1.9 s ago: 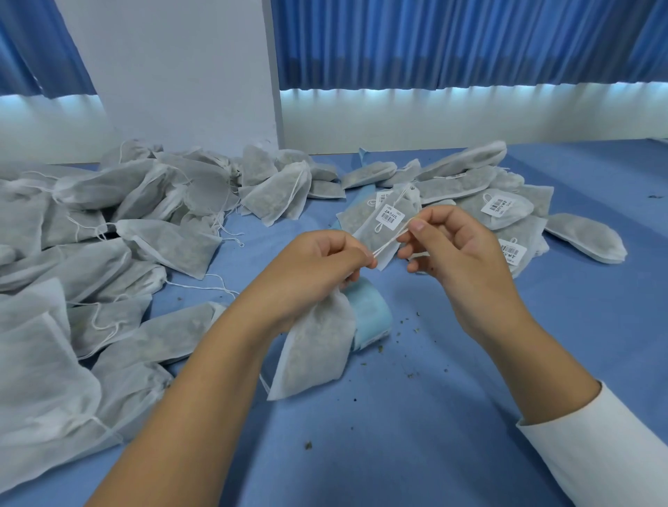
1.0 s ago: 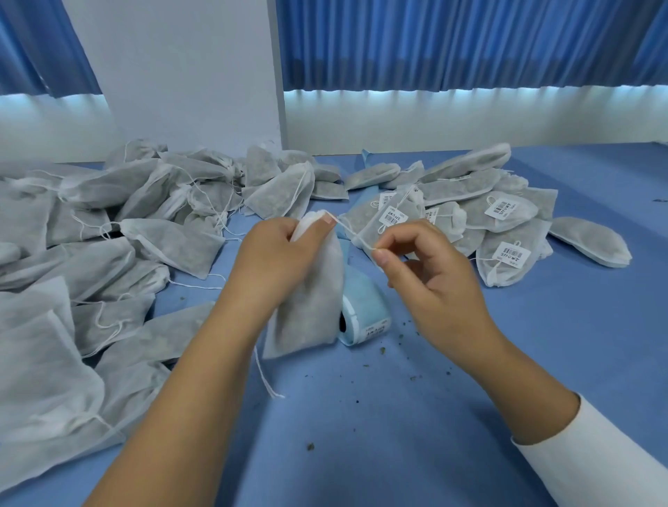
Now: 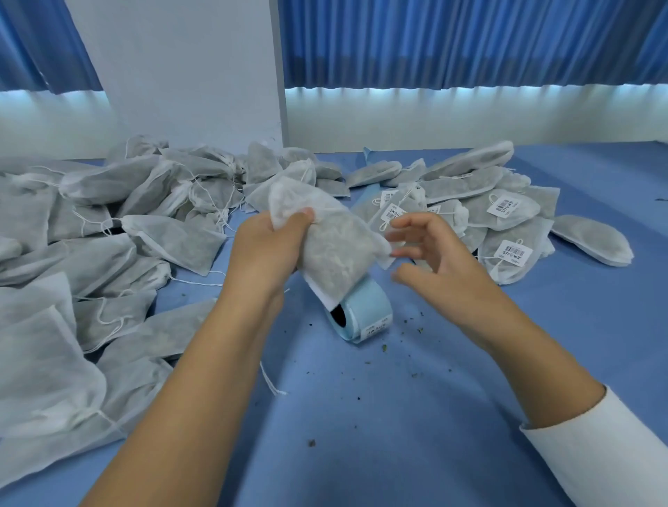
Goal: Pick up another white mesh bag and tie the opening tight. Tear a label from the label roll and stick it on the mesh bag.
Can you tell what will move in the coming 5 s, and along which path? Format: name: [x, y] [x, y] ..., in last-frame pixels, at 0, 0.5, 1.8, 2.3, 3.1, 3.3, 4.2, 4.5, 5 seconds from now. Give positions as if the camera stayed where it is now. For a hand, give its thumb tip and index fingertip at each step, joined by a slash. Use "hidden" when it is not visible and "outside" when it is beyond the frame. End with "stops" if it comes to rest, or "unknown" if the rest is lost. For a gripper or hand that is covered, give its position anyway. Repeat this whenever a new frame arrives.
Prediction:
white mesh bag: [334, 246] [349, 253] [331, 249] [331, 249] [342, 250] [353, 252] [380, 293] [377, 282] [388, 280]
blue label roll: [361, 313] [353, 308] [343, 299] [344, 300] [359, 309] stops
white barcode label: [376, 327] [376, 327] [356, 285] [356, 285] [420, 214] [407, 216] [383, 253] [384, 246] [389, 241]
left hand: [309, 210]/[314, 218] [307, 219]/[322, 238] [292, 228]/[304, 230] [291, 232]/[300, 233] [310, 209]/[322, 220] [340, 214]/[347, 217] [395, 281]/[387, 249] [369, 225]/[386, 247] [376, 243]/[379, 239]
right hand: [388, 266]/[387, 226] [364, 276]/[368, 254] [366, 278]/[362, 257] [367, 277]/[365, 268] [425, 219]/[434, 214] [414, 223]/[422, 209] [383, 251]/[403, 236] [380, 247]/[398, 228] [398, 229]/[385, 235]

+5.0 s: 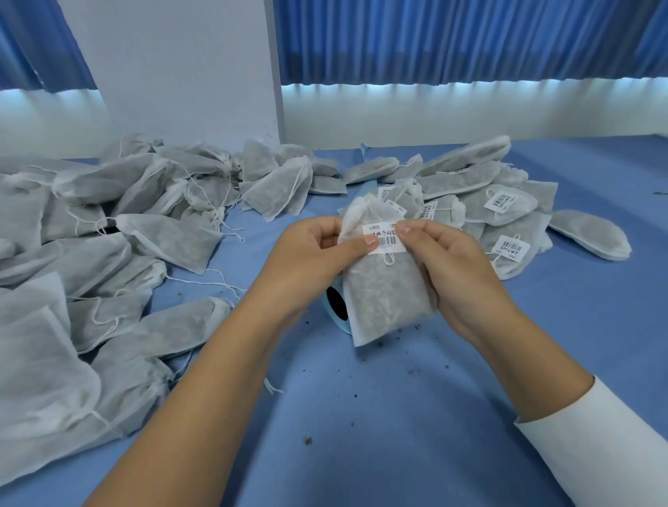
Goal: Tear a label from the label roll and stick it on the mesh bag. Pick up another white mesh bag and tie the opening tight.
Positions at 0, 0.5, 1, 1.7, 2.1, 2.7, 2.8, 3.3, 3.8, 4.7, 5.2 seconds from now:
white mesh bag: [384, 277] [354, 253] [360, 189] stops
white mesh bag: [174, 241] [174, 241] [166, 232] [278, 215] [316, 282] [312, 325] [313, 321] [352, 310] [325, 330] [323, 314] [329, 324]
white barcode label: [384, 237] [342, 216] hidden hidden hidden hidden hidden hidden hidden hidden hidden
left hand: [372, 240]/[374, 236] [330, 219]/[333, 227] [220, 248]/[205, 247] [274, 199]/[266, 208] [312, 261]/[324, 241] [396, 281]/[386, 251] [378, 268]/[376, 267] [371, 224]/[389, 219] [386, 269]/[393, 290] [361, 243]/[370, 263] [373, 246]/[375, 256]
right hand: [393, 225]/[380, 232] [379, 262]/[393, 239] [402, 225]/[398, 190] [381, 249]/[370, 235] [374, 250]/[366, 209] [390, 257]/[384, 252] [383, 266]/[381, 269] [382, 237]/[373, 236] [383, 242]/[384, 243] [370, 254]/[391, 246] [378, 258]/[387, 246]

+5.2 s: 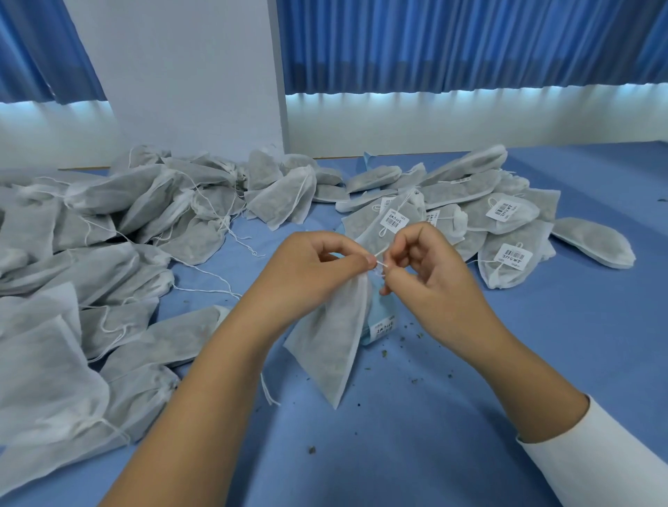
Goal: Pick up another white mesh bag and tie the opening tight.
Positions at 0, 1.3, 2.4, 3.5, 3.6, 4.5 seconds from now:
white mesh bag: [332, 335] [334, 334] [345, 341] [345, 338] [343, 334] [341, 291]
left hand: [375, 256]/[378, 266] [373, 252]/[375, 263] [387, 268]/[374, 269] [382, 254]/[394, 256] [372, 244]/[387, 250] [331, 213]/[332, 247]
right hand: [381, 268]/[389, 256] [376, 262]/[373, 257] [392, 244]/[386, 244] [430, 225]/[422, 229] [436, 221]/[429, 224] [353, 272]/[346, 268]

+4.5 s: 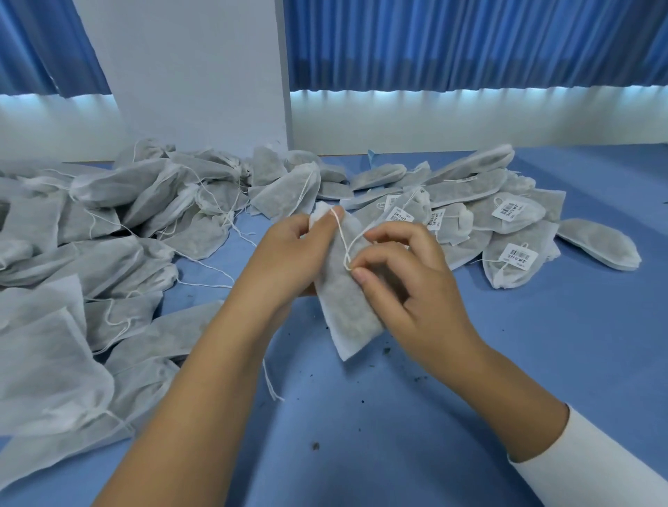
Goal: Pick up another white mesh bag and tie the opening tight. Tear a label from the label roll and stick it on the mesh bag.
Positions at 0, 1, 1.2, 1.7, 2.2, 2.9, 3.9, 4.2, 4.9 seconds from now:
white mesh bag: [347, 287] [355, 245] [352, 248] [340, 246] [344, 249] [336, 246] [365, 266] [373, 276] [381, 286]
blue label roll: hidden [359, 307] [354, 308] [351, 308] [358, 309] [352, 308] [372, 330] stops
white barcode label: [393, 323] [393, 323] [362, 301] [356, 296] [361, 302] [357, 299] [396, 229] [395, 232] [396, 248]
left hand: [338, 210]/[337, 244] [315, 211]/[313, 213] [313, 213]/[311, 215] [306, 222]/[320, 237] [309, 225]/[326, 235] [304, 228]/[318, 238] [365, 231]/[366, 218] [374, 260]/[375, 234] [395, 264]/[386, 235]
right hand: [360, 269]/[352, 265] [364, 279]/[368, 263] [368, 286]/[369, 258] [367, 293]/[365, 284] [371, 290]/[365, 270] [370, 287]/[369, 284] [409, 227]/[412, 229] [404, 233]/[411, 221] [393, 243]/[413, 229]

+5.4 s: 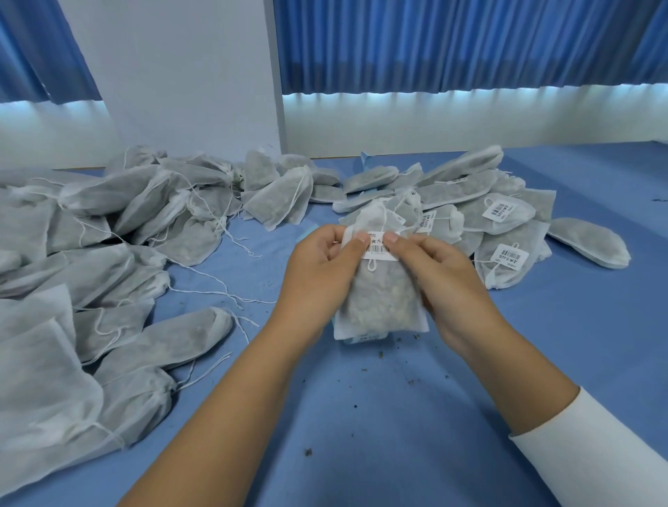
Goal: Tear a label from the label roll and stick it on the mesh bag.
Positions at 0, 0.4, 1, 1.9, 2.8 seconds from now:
white mesh bag: [380, 282] [387, 283] [379, 275] [398, 194] [437, 189]
white barcode label: [379, 246] [388, 247] [379, 239] [394, 175] [435, 176]
left hand: [364, 233]/[369, 242] [374, 237]/[381, 244] [365, 241]/[363, 235] [392, 202]/[397, 187] [424, 203]/[425, 191]
right hand: [382, 239]/[382, 244] [392, 237]/[364, 241] [385, 245]/[373, 239] [415, 194]/[409, 194] [456, 193]/[453, 186]

